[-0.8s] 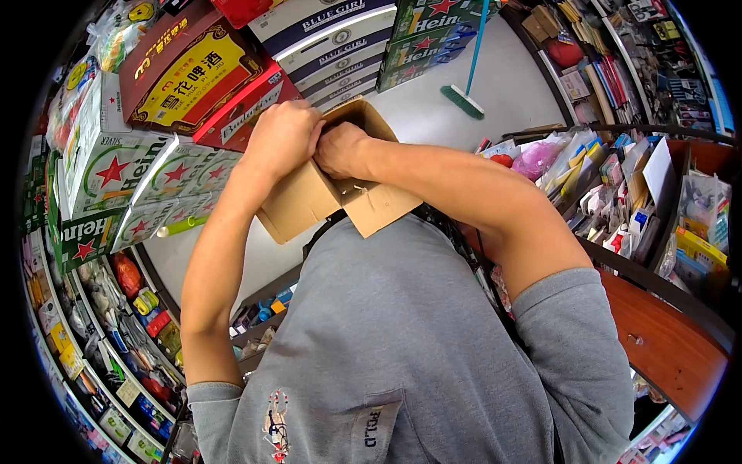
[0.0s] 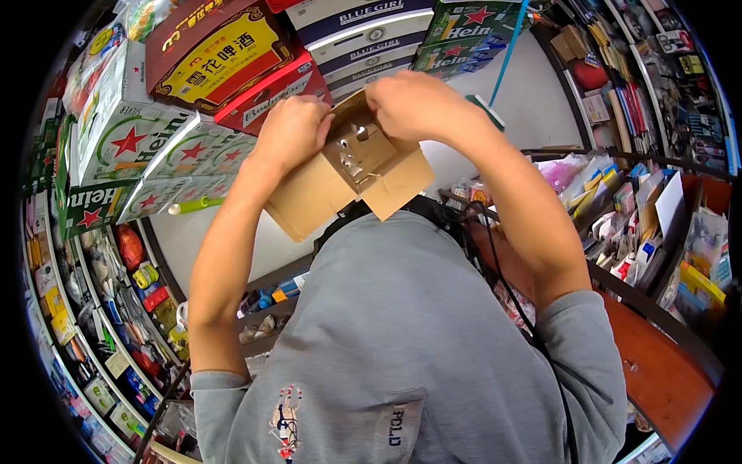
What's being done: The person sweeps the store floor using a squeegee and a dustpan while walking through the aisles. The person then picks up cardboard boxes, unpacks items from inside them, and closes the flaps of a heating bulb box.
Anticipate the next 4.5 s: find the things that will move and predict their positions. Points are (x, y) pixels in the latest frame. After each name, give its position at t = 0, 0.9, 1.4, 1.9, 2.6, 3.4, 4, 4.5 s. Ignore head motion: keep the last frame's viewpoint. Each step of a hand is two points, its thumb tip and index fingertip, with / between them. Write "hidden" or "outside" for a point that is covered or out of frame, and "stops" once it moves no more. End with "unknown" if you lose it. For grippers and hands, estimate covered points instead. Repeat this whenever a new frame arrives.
cardboard heating bulb box: (354, 165) (322, 151) (331, 137) (356, 144) (301, 166) (290, 159) (313, 144) (327, 154)
lime green long-handled dustpan: (197, 205) (197, 205) (197, 205) (241, 184) (96, 275) (135, 241) (110, 260) (203, 180)
left hand: (326, 119)/(322, 117) (282, 128)/(281, 125) (244, 166)/(254, 166) (233, 185)/(235, 189) (100, 237)/(116, 237) (69, 300)/(90, 296) (82, 274)/(101, 274) (199, 172)/(209, 183)
right hand: (392, 115)/(387, 113) (436, 101)/(436, 65) (370, 147)/(359, 113) (388, 143)/(380, 93) (331, 146)/(323, 131) (275, 136)/(305, 126) (329, 121)/(341, 113) (379, 140)/(375, 73)

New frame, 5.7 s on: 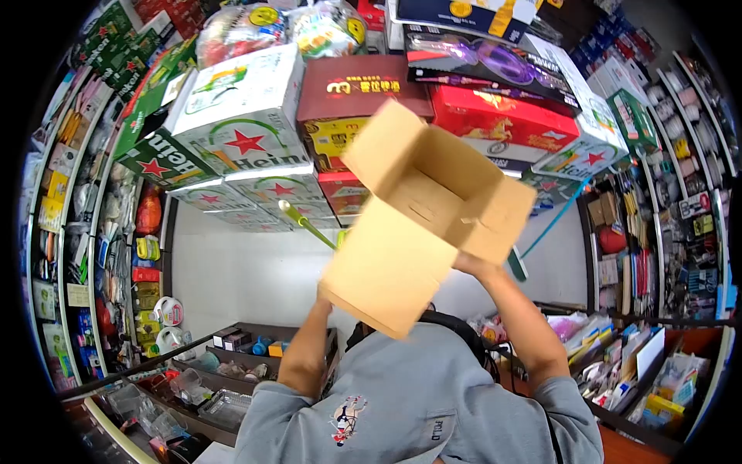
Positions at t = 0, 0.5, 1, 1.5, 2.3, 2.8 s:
cardboard heating bulb box: (431, 209) (303, 84) (347, 104) (434, 181) (472, 251) (472, 264)
left hand: (340, 278)/(335, 276) (314, 249)/(296, 237) (419, 163)/(303, 139) (406, 229)/(322, 117) (433, 295)/(438, 222) (439, 285)/(426, 166)
right hand: (430, 252)/(439, 219) (316, 154)/(381, 93) (371, 167)/(426, 136) (513, 202)/(519, 110) (580, 165)/(527, 136) (513, 242)/(506, 216)

